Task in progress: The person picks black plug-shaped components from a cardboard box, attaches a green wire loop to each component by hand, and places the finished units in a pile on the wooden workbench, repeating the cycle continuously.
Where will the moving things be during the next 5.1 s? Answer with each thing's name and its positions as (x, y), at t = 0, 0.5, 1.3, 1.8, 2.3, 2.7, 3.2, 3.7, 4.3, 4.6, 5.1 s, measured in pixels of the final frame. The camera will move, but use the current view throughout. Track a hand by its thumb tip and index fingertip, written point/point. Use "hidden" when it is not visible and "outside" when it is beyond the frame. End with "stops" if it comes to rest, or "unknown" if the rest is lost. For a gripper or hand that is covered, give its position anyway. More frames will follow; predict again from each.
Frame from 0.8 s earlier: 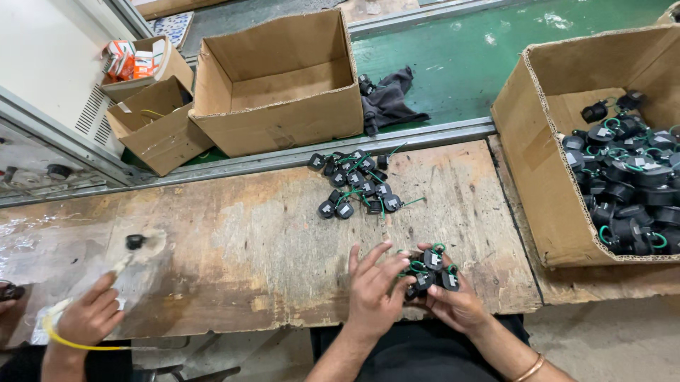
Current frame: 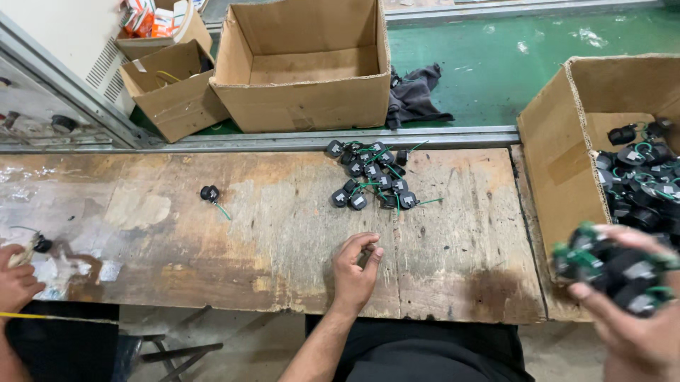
bunch of black components with green loops: (614, 271) (633, 184) hidden hidden hidden hidden hidden hidden hidden hidden hidden
black plug component with green wire: (388, 201) (388, 201) (388, 201) (381, 212) (429, 272) (421, 275) (416, 282) (424, 285) (431, 279) (430, 296) hidden
black plug component with green wire: (399, 186) (399, 186) (399, 186) (399, 186) (399, 186) (399, 186) (399, 186) (393, 193) (402, 232) (409, 265) (438, 291)
left hand: (381, 250)/(376, 239) (382, 250)/(378, 238) (381, 237)/(375, 219) (385, 220)/(381, 203) (409, 264)/(414, 257) (410, 267)/(414, 263) (418, 272)/(405, 263) (391, 221)/(398, 205) (387, 246)/(384, 239) (425, 267)/(428, 255) (425, 282)/(433, 268)
right hand: (576, 287)/(614, 244) (624, 201)/(636, 185) (400, 300)/(393, 290) (412, 292)/(404, 278) (416, 281)/(416, 258) (408, 287)/(412, 265) (409, 287)/(413, 265) (408, 291)/(415, 272) (416, 286)/(425, 253) (407, 295)/(413, 273) (411, 295)/(417, 281)

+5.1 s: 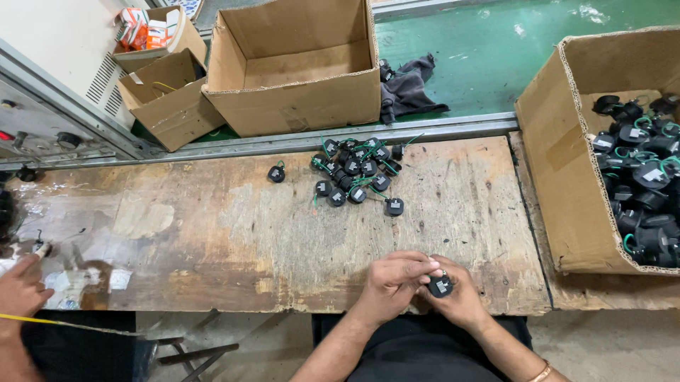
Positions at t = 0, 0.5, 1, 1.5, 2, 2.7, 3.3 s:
black plug component with green wire: (394, 206) (394, 206) (394, 206) (393, 207) (397, 240) (429, 279) (430, 278)
left hand: (428, 276)/(435, 262) (437, 276)/(435, 259) (406, 235)/(390, 204) (413, 243)/(400, 203) (415, 241)/(403, 222) (437, 264)/(437, 253) (426, 270)/(423, 262)
right hand: (417, 289)/(423, 275) (413, 295)/(419, 267) (409, 293)/(415, 279) (410, 292)/(415, 277) (414, 285)/(421, 259) (420, 290)/(424, 259) (418, 284)/(422, 267)

